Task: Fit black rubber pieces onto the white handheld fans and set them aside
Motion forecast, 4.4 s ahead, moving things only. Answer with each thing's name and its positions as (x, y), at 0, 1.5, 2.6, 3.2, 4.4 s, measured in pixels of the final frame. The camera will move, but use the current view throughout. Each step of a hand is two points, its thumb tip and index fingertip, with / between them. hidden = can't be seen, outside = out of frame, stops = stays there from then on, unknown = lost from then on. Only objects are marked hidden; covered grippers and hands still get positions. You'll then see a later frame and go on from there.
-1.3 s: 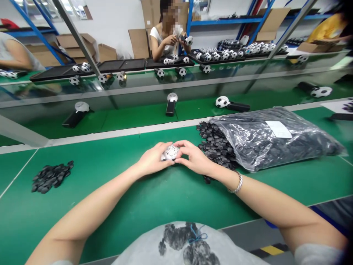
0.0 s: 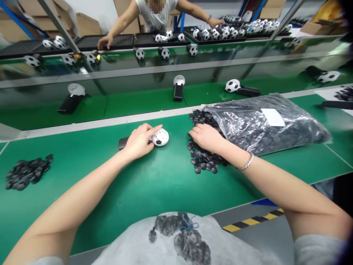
left hand: (151, 142)/(161, 127) (167, 151)/(162, 129) (160, 152)/(166, 133) (159, 153)/(167, 135) (166, 147)/(168, 139)
right hand: (193, 136)/(192, 137) (166, 146)/(165, 146) (184, 135)/(179, 136) (174, 146)/(170, 146) (166, 144)/(169, 141)

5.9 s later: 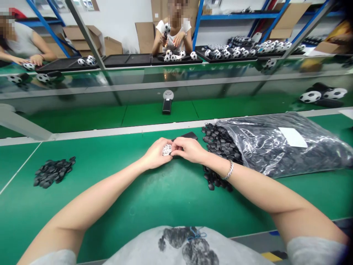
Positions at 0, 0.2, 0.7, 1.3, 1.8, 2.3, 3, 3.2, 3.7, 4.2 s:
white soccer-ball fan with black handle: (168, 149) (170, 148) (138, 109) (160, 107) stops
white soccer-ball fan with black handle: (168, 101) (168, 101) (168, 101) (181, 118) (175, 151) (174, 150) (176, 149) (178, 153) (170, 150) (170, 151)
left hand: (171, 156)/(174, 146) (169, 153)/(173, 144) (161, 104)/(155, 98) (173, 132)/(171, 116) (172, 166)/(174, 137) (180, 160)/(177, 139) (180, 158)/(178, 141) (179, 162)/(180, 142) (161, 152)/(178, 143) (169, 160)/(178, 142)
right hand: (171, 154)/(173, 152) (174, 150)/(177, 147) (205, 142)/(203, 142) (201, 148)/(197, 146) (186, 158)/(184, 157) (180, 156)/(181, 156) (180, 154)/(180, 146) (193, 143)/(193, 142) (199, 143)/(194, 143) (185, 154)/(185, 152)

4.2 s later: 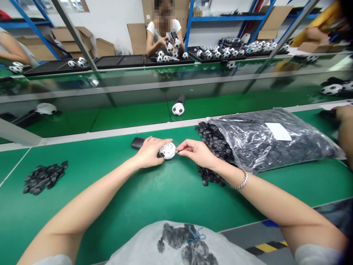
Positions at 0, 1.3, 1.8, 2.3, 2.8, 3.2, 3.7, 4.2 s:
left hand: (164, 159)/(172, 141) (174, 162)/(173, 143) (166, 164)/(176, 148) (175, 162)/(178, 150) (170, 161)/(177, 143) (171, 163)/(172, 148) (166, 167)/(173, 149) (172, 163)/(172, 149)
right hand: (179, 153)/(180, 150) (201, 133)/(200, 134) (189, 147)/(187, 146) (174, 157)/(172, 159) (187, 135)/(189, 135) (194, 141)/(190, 140) (175, 160)/(173, 158) (173, 159)/(174, 159)

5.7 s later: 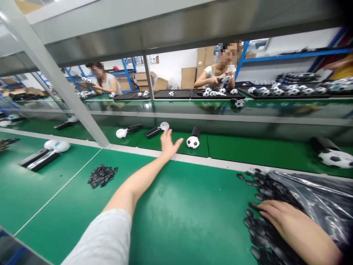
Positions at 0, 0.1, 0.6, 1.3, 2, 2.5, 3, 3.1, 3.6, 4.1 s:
white soccer-ball fan with black handle: (126, 132) (126, 132) (134, 129) (204, 191) (221, 207) (226, 220) (225, 216) (225, 215) (230, 217) (224, 214)
left hand: (180, 139)/(169, 130) (153, 132)/(140, 127) (134, 134)/(127, 128) (192, 187)/(204, 169) (194, 198)/(196, 189) (212, 220)/(215, 191) (222, 228)/(222, 194) (220, 225)/(221, 193) (220, 223)/(222, 198) (215, 230)/(220, 189)
right hand: (261, 213)/(257, 208) (262, 213)/(257, 209) (259, 208)/(248, 204) (248, 214)/(243, 212) (245, 211)/(240, 206) (232, 222)/(227, 219) (224, 224)/(224, 226) (225, 223)/(226, 225) (223, 219)/(224, 202) (258, 194)/(257, 192)

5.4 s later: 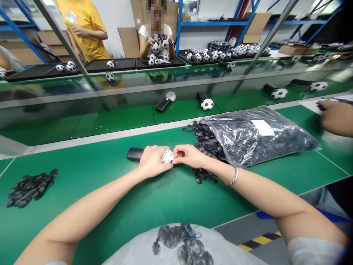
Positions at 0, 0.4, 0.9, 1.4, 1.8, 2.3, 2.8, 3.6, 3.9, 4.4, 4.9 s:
white soccer-ball fan with black handle: (164, 156) (160, 156) (149, 156) (143, 159) (139, 158) (142, 152) (150, 149) (148, 155) (146, 155) (135, 159) (135, 150)
left hand: (172, 164)/(171, 151) (168, 169)/(172, 151) (159, 168)/(165, 145) (163, 170)/(165, 146) (165, 166)/(166, 147) (163, 164)/(167, 147) (162, 163)/(159, 147) (157, 165)/(159, 149) (157, 164)/(159, 147) (161, 163)/(159, 148) (158, 161)/(160, 149)
right hand: (172, 163)/(175, 159) (183, 128)/(184, 128) (173, 157)/(170, 156) (169, 159)/(166, 160) (166, 162)/(165, 162) (163, 162)/(166, 159) (183, 133)/(182, 134) (191, 139)/(191, 139) (180, 144)/(180, 144) (161, 159)/(160, 158) (158, 159)/(160, 157)

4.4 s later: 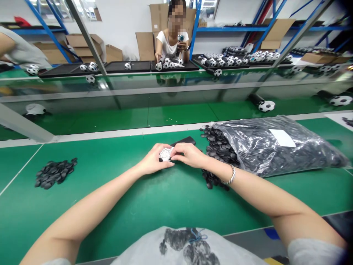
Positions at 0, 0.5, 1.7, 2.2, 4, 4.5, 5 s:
white soccer-ball fan with black handle: (167, 153) (166, 145) (165, 119) stops
left hand: (172, 163)/(172, 148) (169, 161)/(172, 150) (153, 163)/(152, 151) (157, 162)/(151, 149) (157, 166)/(154, 155) (156, 167)/(154, 155) (109, 125)/(98, 119)
right hand: (172, 159)/(172, 158) (170, 159)/(172, 157) (217, 179)/(210, 169) (215, 173)/(209, 166) unknown

